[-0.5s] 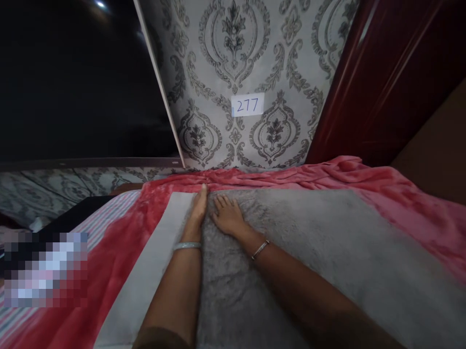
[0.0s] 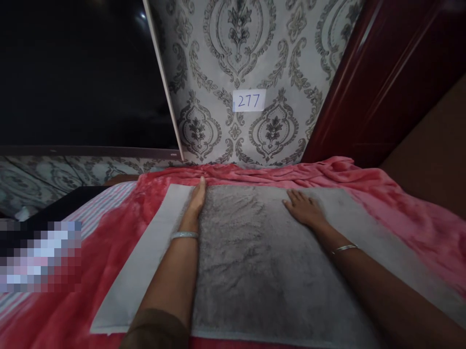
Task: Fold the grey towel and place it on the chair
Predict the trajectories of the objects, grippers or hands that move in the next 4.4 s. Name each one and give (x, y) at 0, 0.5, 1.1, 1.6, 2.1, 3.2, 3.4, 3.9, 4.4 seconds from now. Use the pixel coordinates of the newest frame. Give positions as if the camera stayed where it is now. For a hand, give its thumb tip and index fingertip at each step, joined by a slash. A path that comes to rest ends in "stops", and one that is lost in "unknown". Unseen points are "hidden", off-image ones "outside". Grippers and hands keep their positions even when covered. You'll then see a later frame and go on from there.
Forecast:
right hand: (284, 200)/(286, 191) (323, 205)/(327, 199) (204, 229)/(208, 212) (318, 226)/(320, 214) (246, 207)/(234, 203) (235, 208)/(229, 207) (235, 205)/(230, 208) (230, 208)/(227, 210) (229, 206)/(229, 208)

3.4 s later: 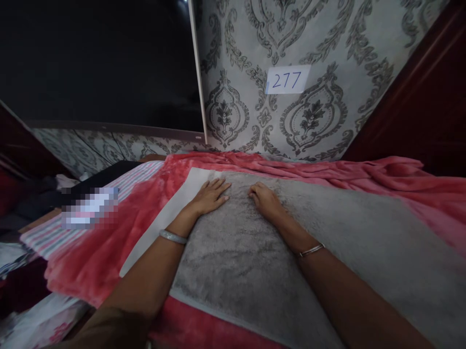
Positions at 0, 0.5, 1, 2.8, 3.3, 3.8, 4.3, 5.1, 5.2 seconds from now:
left hand: (228, 197)/(231, 184) (228, 197)/(231, 185) (228, 197)/(231, 186) (226, 194)/(229, 183) (217, 189)/(217, 178) (219, 190)/(218, 179) (217, 187)/(215, 177) (214, 180)/(215, 176) (214, 181)/(217, 176)

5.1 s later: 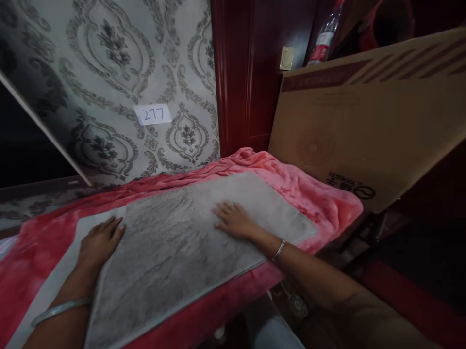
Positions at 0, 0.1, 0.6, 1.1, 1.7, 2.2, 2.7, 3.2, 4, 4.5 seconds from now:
left hand: (118, 226)/(121, 220) (119, 226)/(123, 219) (123, 248)/(118, 239) (179, 268)/(177, 246) (207, 280)/(198, 254) (103, 321)/(104, 292) outside outside (25, 347)/outside (90, 303)/(92, 294)
right hand: (214, 228)/(211, 213) (242, 212)/(241, 200) (275, 211)/(273, 200) (237, 232)/(232, 217) (220, 258)/(214, 240) (222, 259)/(215, 241) (224, 260)/(216, 241) (223, 260)/(216, 242) (224, 260)/(216, 241) (220, 261)/(214, 242)

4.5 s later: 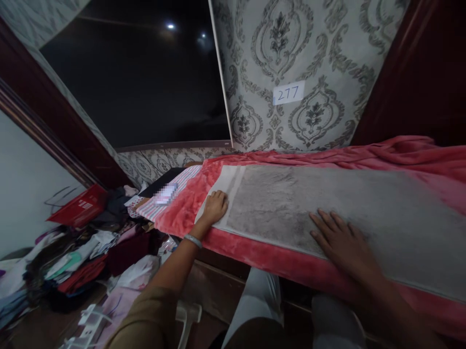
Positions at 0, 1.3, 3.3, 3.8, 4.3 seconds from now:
left hand: (226, 202)/(226, 199) (244, 168)/(235, 166) (207, 204)/(201, 205) unknown
right hand: (312, 232)/(309, 216) (329, 212)/(333, 197) outside outside outside

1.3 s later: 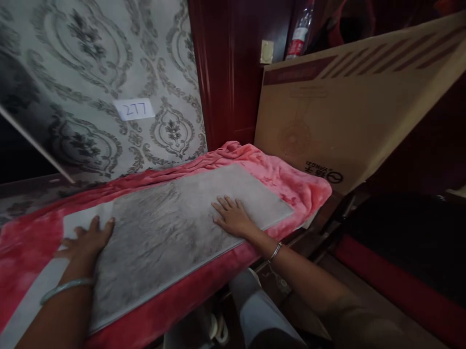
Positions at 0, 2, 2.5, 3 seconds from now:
left hand: (110, 216)/(95, 218) (26, 334)/(14, 342) unknown
right hand: (211, 220)/(211, 204) (288, 217)/(292, 215) (294, 214)/(293, 215) (291, 218)/(292, 216)

